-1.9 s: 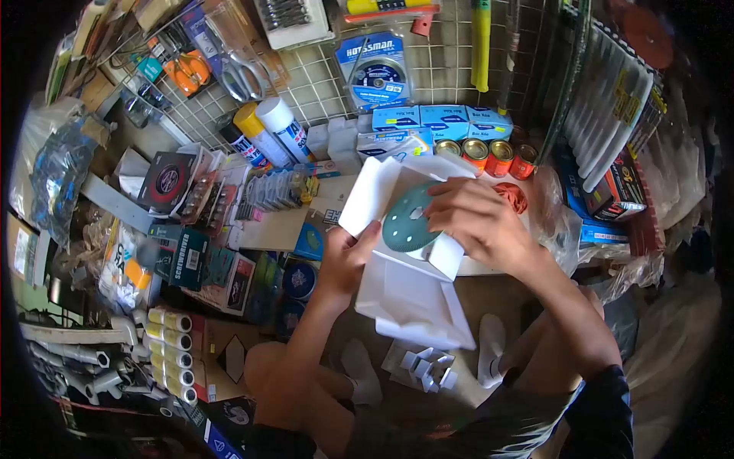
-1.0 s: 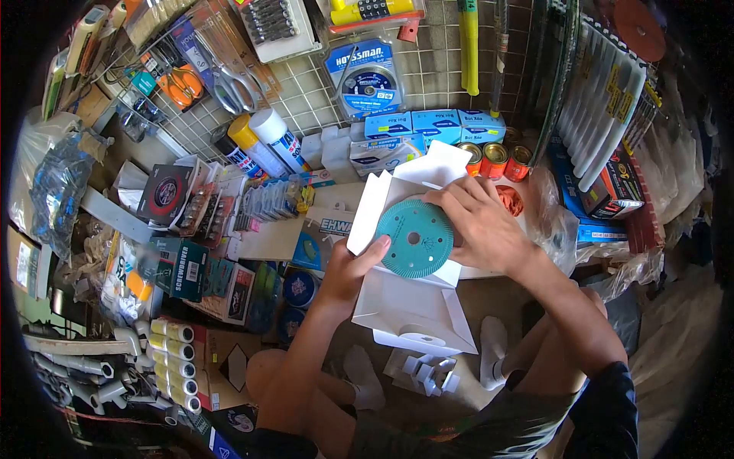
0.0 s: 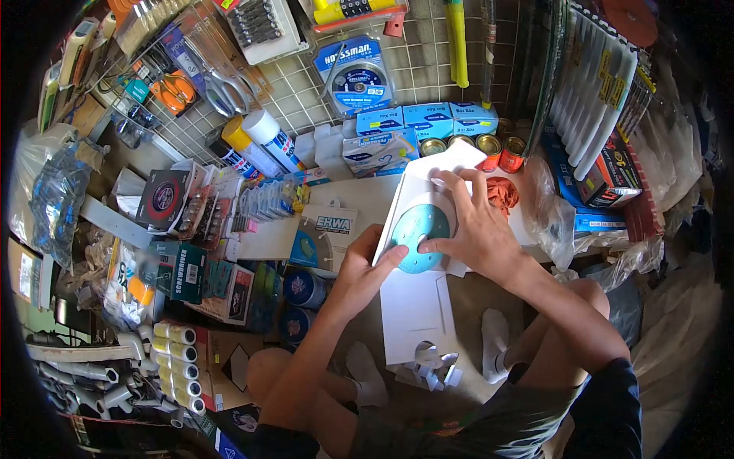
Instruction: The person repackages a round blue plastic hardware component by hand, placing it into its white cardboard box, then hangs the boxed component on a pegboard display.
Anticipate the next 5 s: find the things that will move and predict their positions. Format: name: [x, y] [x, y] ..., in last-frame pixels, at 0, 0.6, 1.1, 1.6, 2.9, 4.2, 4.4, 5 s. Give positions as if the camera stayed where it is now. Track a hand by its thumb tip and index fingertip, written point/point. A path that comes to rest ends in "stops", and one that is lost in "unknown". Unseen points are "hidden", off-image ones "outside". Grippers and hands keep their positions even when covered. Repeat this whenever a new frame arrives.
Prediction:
white EHWA cardboard box: [419, 264] [424, 257] [428, 255] [428, 255] [404, 229] [429, 228] [423, 229] [424, 230]
round teal disc: [421, 238] [420, 235] [425, 225] [428, 225] [401, 214] [421, 208] [423, 206] [425, 215]
left hand: [403, 248]/[401, 238] [406, 251]/[406, 239] [409, 252]/[408, 242] [405, 247]/[391, 222] [371, 236]/[369, 215] [364, 235]/[379, 212] [392, 243]/[382, 217] [392, 246]/[391, 229]
right hand: [429, 247]/[443, 175] [430, 230]/[455, 151] [440, 219]/[462, 147] [442, 220]/[460, 149] [425, 200]/[424, 166] [445, 167]/[442, 176] [445, 168]/[432, 180] [443, 178]/[436, 181]

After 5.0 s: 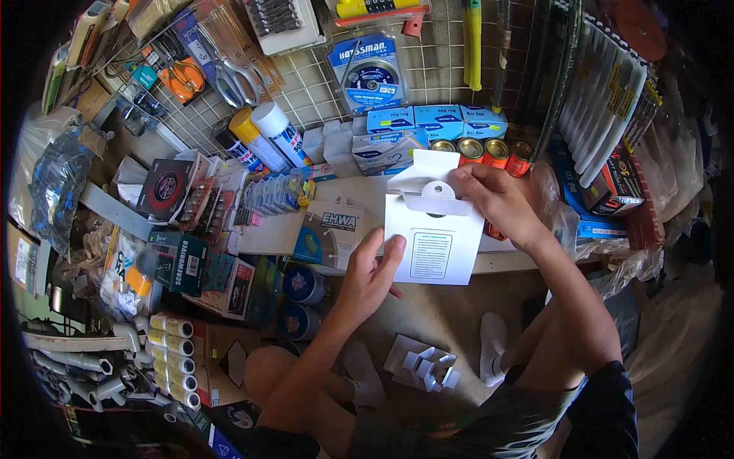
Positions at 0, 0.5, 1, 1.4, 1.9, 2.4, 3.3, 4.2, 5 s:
white EHWA cardboard box: [434, 229] [435, 233] [435, 231] [423, 238] [419, 239] [417, 238] [421, 239] [418, 240] [425, 246]
left hand: [402, 245]/[400, 228] [408, 244]/[406, 246] [407, 246]/[383, 209] [395, 237]/[383, 217] [393, 239]/[380, 214] [392, 236]/[376, 209] [395, 239]/[402, 222] [388, 237]/[400, 224] [401, 242]/[403, 228]
right hand: [456, 179]/[448, 181] [446, 193]/[454, 192] [445, 194]/[447, 192] [436, 207]/[432, 193] [425, 238]/[421, 199] [428, 222]/[416, 196] [430, 225]/[420, 198] [430, 226]/[426, 205] [433, 227]/[425, 213]

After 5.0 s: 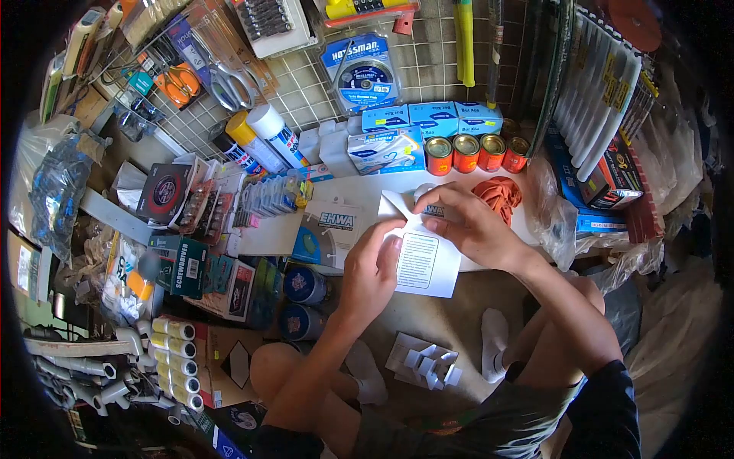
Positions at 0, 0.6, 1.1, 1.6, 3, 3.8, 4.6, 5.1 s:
white EHWA cardboard box: [421, 243] [416, 241] [412, 247] [407, 243] [346, 227] [334, 231] [323, 235] [323, 235]
white EHWA cardboard box: [427, 364] [427, 364] [427, 364] [427, 364] [427, 364] [427, 364] [419, 362] [401, 339]
left hand: [397, 240]/[399, 226] [390, 237]/[395, 221] [393, 243]/[393, 233] [390, 225]/[383, 234] [333, 227]/[340, 192] [356, 241]/[325, 211] [329, 201]/[328, 194] [325, 207]/[326, 199]
right hand: [427, 224]/[420, 210] [423, 230]/[418, 213] [422, 236]/[416, 223] [410, 233]/[417, 194] [416, 231]/[424, 194] [434, 243]/[435, 217] [429, 351]/[429, 343] [404, 339]/[414, 333]

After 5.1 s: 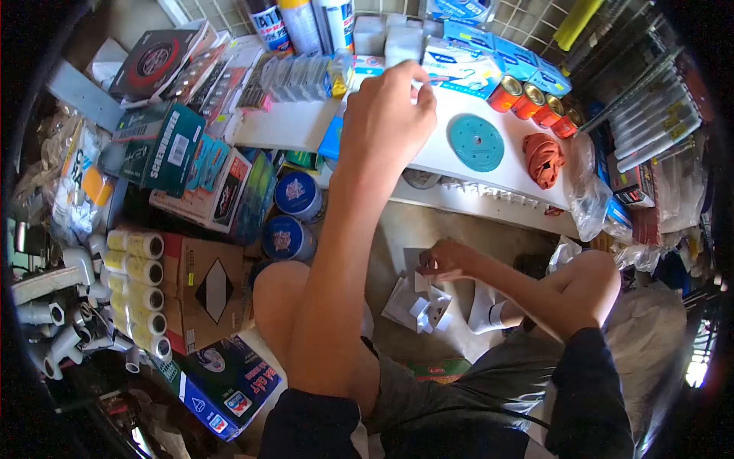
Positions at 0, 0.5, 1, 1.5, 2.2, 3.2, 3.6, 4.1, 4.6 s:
white EHWA cardboard box: [422, 273] [533, 207] [585, 175] [580, 168] [598, 174] [560, 148] [551, 130] [569, 123] [452, 53]
left hand: [429, 91]/[422, 84] [517, 188]/[504, 161] [535, 187]/[531, 117] [505, 178]/[517, 166] [521, 192]/[520, 128] [491, 102]/[468, 70] [454, 85]/[451, 66] [466, 85]/[445, 49] [393, 61]/[361, 19]
right hand: [420, 273]/[428, 268] [535, 180]/[523, 171] [564, 137]/[557, 117] [558, 129]/[553, 114] [575, 111]/[570, 86] [517, 149]/[533, 108] [552, 125]/[545, 100] [555, 121]/[562, 100] [516, 128]/[511, 105]

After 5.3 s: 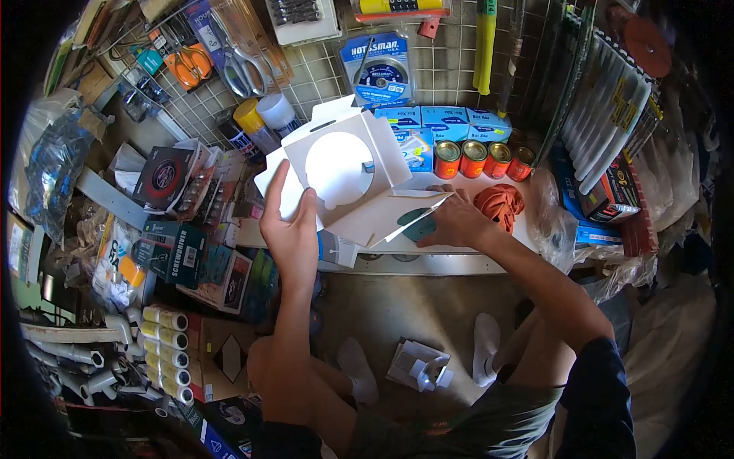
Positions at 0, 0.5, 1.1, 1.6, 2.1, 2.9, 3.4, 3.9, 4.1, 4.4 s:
white EHWA cardboard box: [344, 184] [337, 179] [357, 195] [406, 204] [406, 218] [408, 212] [412, 223] [415, 225] stops
round teal disc: [421, 223] [413, 188] [447, 175] [422, 197] [405, 226] [417, 200] [421, 203] [421, 207] stops
left hand: [311, 192]/[288, 161] [301, 194]/[279, 164] [322, 203]/[310, 171] [370, 213]/[361, 176] [376, 221]/[364, 182] [374, 208]/[354, 178] [376, 208]/[359, 187] [381, 219]/[364, 191] [395, 231]/[379, 194] [391, 226]/[369, 193]
right hand: [425, 246]/[424, 204] [421, 211]/[433, 168] [465, 159]/[458, 152] [450, 206]/[444, 195] [453, 243]/[440, 235] [439, 197]/[449, 164] [442, 208]/[444, 174] [448, 202]/[449, 184] [451, 199]/[458, 180] [439, 210]/[449, 174]

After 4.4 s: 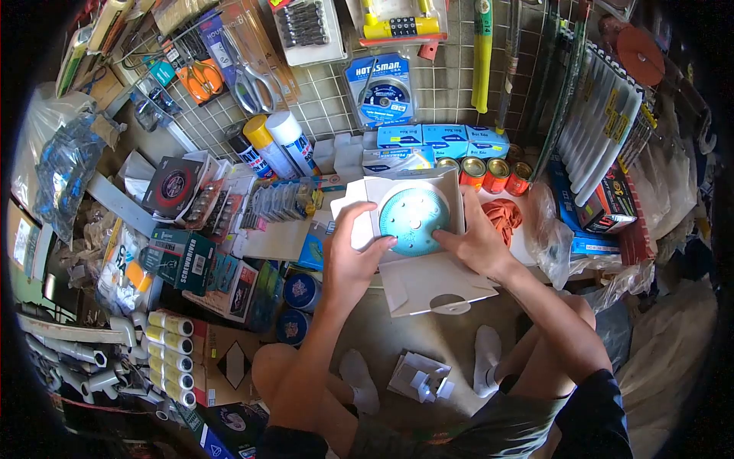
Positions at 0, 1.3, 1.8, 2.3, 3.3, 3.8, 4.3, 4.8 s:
white EHWA cardboard box: [417, 241] [429, 248] [425, 252] [427, 253] [416, 237] [411, 237] [412, 241] [413, 219]
round teal disc: [414, 221] [432, 226] [427, 230] [427, 225] [408, 217] [405, 222] [410, 228] hidden
left hand: [392, 239]/[372, 208] [406, 244]/[401, 220] [428, 268]/[398, 209] [413, 248]/[411, 218] [393, 232]/[368, 201] [394, 236]/[350, 186] [397, 242]/[357, 183] [397, 237]/[339, 179]
right hand: [437, 224]/[447, 190] [427, 227]/[460, 207] [428, 229]/[460, 209] [425, 229]/[456, 208] [430, 220]/[441, 171] [436, 225]/[437, 186] [464, 285]/[430, 208] [435, 218]/[432, 184]

